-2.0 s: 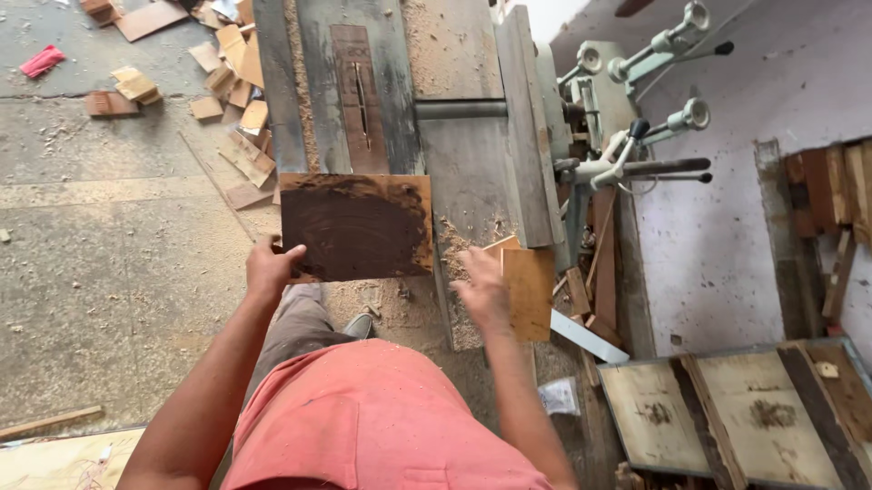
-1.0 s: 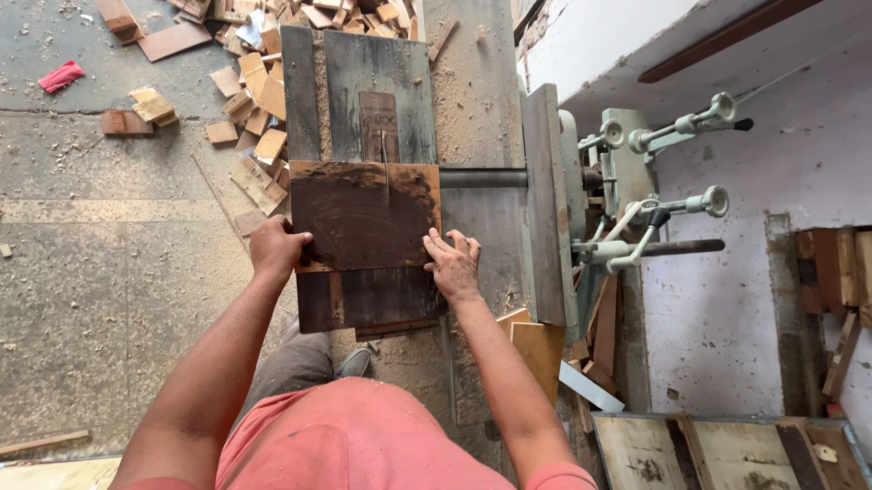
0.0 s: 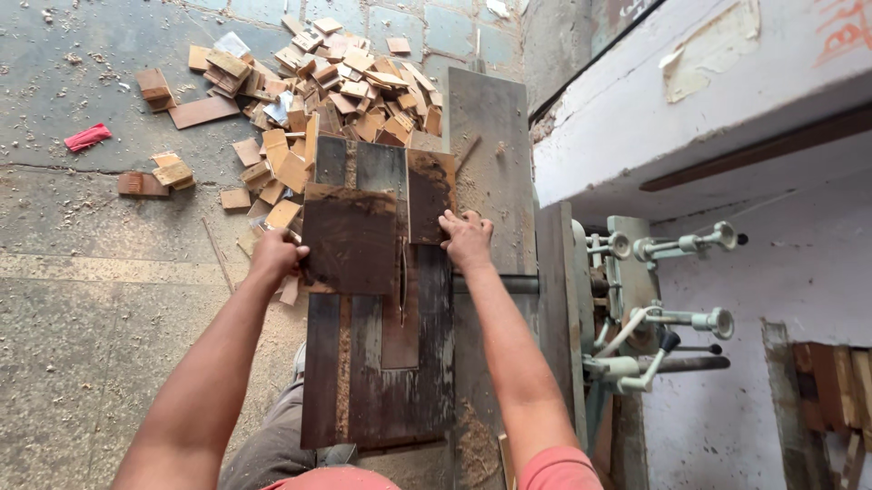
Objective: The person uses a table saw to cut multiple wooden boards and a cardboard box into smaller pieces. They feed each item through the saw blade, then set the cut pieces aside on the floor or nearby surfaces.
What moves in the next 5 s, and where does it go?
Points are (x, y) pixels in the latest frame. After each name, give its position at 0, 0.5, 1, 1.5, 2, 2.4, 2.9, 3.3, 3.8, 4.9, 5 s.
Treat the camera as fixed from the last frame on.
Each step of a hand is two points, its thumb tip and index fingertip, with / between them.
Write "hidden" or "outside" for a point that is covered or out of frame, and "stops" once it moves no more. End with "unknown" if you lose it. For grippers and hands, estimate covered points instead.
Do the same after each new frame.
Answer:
large dark brown board: (349, 241) (336, 253) (263, 300) (310, 401) (383, 391) (394, 379) (397, 341) (396, 298) (391, 255) (376, 212) (376, 211)
dark strip with orange edges: (431, 196) (431, 188) (436, 178) (569, 471) outside stops
left hand: (308, 247)/(302, 249) (297, 282)/(297, 276) (218, 348)/(219, 340) (266, 456)/(269, 440) (345, 441)/(327, 414) (349, 440)/(360, 398) (356, 399)/(366, 356) (358, 354)/(366, 312) (363, 305)/(370, 266) (379, 182)/(367, 160) (379, 177)/(369, 157)
right hand: (441, 245)/(439, 217) (407, 186)/(448, 156) (410, 181)/(450, 138) outside/(584, 436) (458, 477)/(477, 444) (422, 437)/(425, 399) (426, 398)/(428, 363) (426, 353)/(430, 319) (429, 309)/(431, 276) (430, 196)/(467, 159) (426, 191)/(462, 151)

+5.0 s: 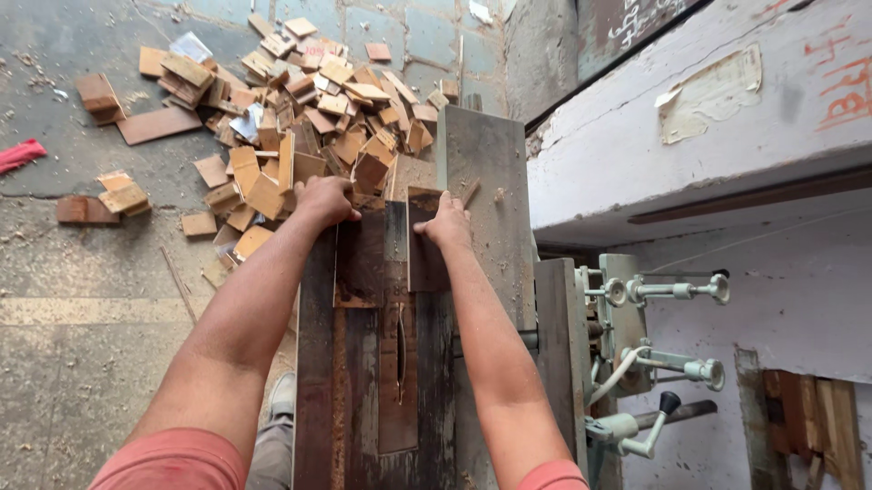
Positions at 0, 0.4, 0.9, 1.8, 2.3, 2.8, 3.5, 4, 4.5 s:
large dark brown board: (360, 255) (267, 156) outside (376, 487) (379, 476) (373, 442) (373, 376) (369, 337) (353, 273)
dark brown wooden strip: (428, 242) (434, 222) (383, 488) (382, 472) (381, 471) (373, 439) (373, 373) (369, 334) (354, 271)
left hand: (364, 219)/(351, 194) (231, 127)/(215, 101) (378, 453)/(365, 434) outside/(335, 451) outside/(340, 469) (315, 471)/(325, 434) (319, 392)/(327, 361) (317, 356)/(325, 322) (314, 301)/(329, 261)
right hand: (412, 228)/(450, 185) (407, 194)/(459, 149) (382, 478)/(440, 397) (415, 472)/(424, 464) (419, 487)/(444, 454) (422, 462)/(426, 429) (428, 389)/(423, 364) (427, 355)/(420, 328) (428, 303)/(425, 278)

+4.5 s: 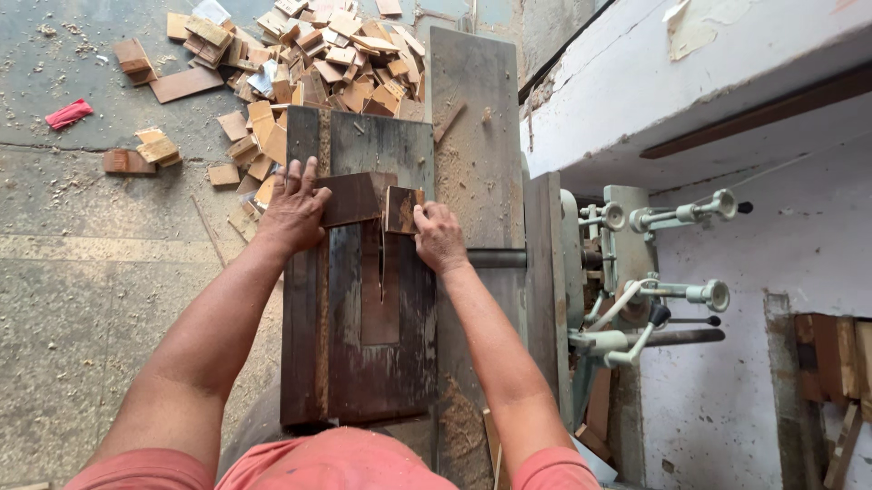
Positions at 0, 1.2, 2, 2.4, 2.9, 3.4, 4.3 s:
large dark brown board: (347, 199) (343, 415) (383, 358) (385, 309) (384, 279) (365, 205) hidden
dark brown wooden strip: (347, 197) (344, 414) (383, 358) (385, 308) (384, 278) (365, 205) hidden
left hand: (311, 224)/(324, 187) (305, 461)/(314, 409) (357, 389)/(360, 355) (356, 330)/(361, 303) (353, 301)/(358, 273) (355, 220)/(360, 195) (364, 339)/(378, 320)
right hand: (422, 232)/(419, 207) (506, 446)/(524, 389) (410, 385)/(411, 358) (410, 334)/(412, 309) (409, 303)/(411, 279) (412, 239)/(414, 215) (513, 380)/(533, 365)

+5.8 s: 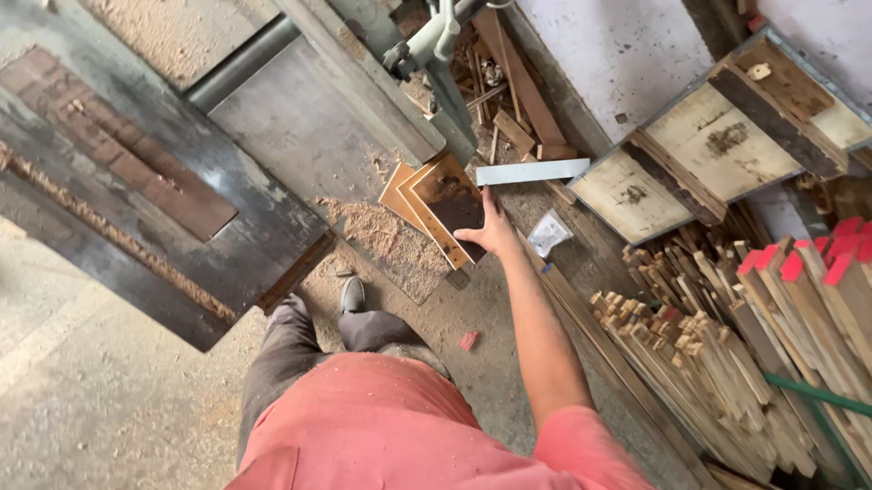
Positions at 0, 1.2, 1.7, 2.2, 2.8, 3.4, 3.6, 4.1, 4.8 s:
dark strip with orange edges: (455, 207) (310, 253) (225, 243) (229, 244) (162, 196) (109, 150) (56, 138) outside outside
wide orange-brown board: (433, 220) (315, 257) (228, 234) (228, 232) (162, 185) (112, 140) (61, 129) outside outside
left hand: (152, 205)/(124, 151) (274, 288)/(248, 271) (232, 299)/(196, 267) (219, 291)/(206, 269) (158, 253)/(143, 223) (110, 213)/(93, 180) (79, 190)/(59, 158) outside outside
right hand: (455, 233)/(490, 179) (363, 234)/(368, 210) (306, 230)/(279, 193) (310, 223)/(291, 209) (252, 177)/(230, 162) (214, 132)/(188, 117) (187, 110)/(163, 92) outside outside

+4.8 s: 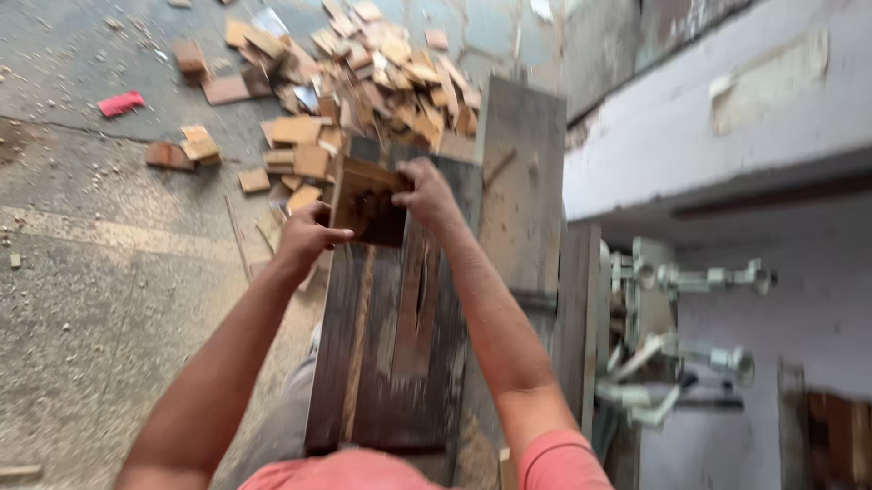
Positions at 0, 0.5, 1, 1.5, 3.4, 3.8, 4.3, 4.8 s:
dark strip with orange edges: (371, 207) (415, 416) (407, 388) (410, 344) hidden hidden hidden hidden
wide orange-brown board: (371, 197) (415, 400) (409, 381) (411, 338) hidden hidden hidden hidden
narrow orange-brown board: outside outside outside outside outside (504, 478) (378, 429) (389, 368)
left hand: (352, 232)/(344, 217) (391, 440)/(382, 416) (373, 423)/(382, 395) (380, 366)/(385, 349) unknown
right hand: (390, 198)/(396, 159) (436, 405)/(447, 373) (424, 431)/(436, 401) (428, 382)/(434, 357) (547, 489)/(566, 474) outside (410, 464)/(426, 408) (422, 402)/(430, 361)

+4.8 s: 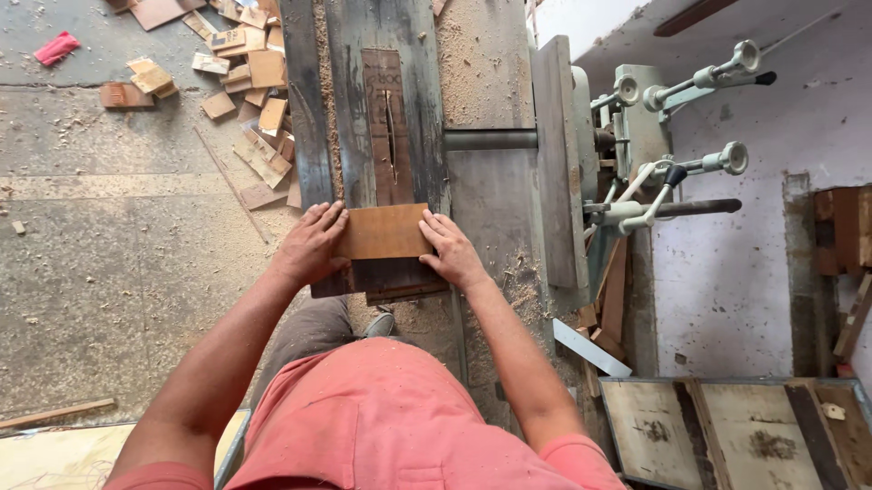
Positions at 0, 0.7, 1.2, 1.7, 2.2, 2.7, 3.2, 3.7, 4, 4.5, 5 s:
narrow orange-brown board: (383, 231) (374, 151) (322, 250) (385, 251) (397, 210) (390, 157) (342, 5) hidden hidden hidden hidden
left hand: (346, 265)/(344, 208) (342, 185)/(338, 128) (314, 277)/(291, 231) (366, 289)/(356, 233) (368, 239)/(365, 194) (362, 188)/(359, 142) (344, 36)/outside (178, 221)/(152, 200) (221, 398)/(197, 390) outside outside
right hand: (423, 260)/(422, 221) (422, 183)/(418, 143) outside (414, 281)/(419, 248) (422, 238)/(424, 212) (417, 186)/(420, 161) (426, 31)/(418, 17) (422, 45)/(411, 23) (287, 241)/(266, 227) (153, 387)/(116, 380) outside

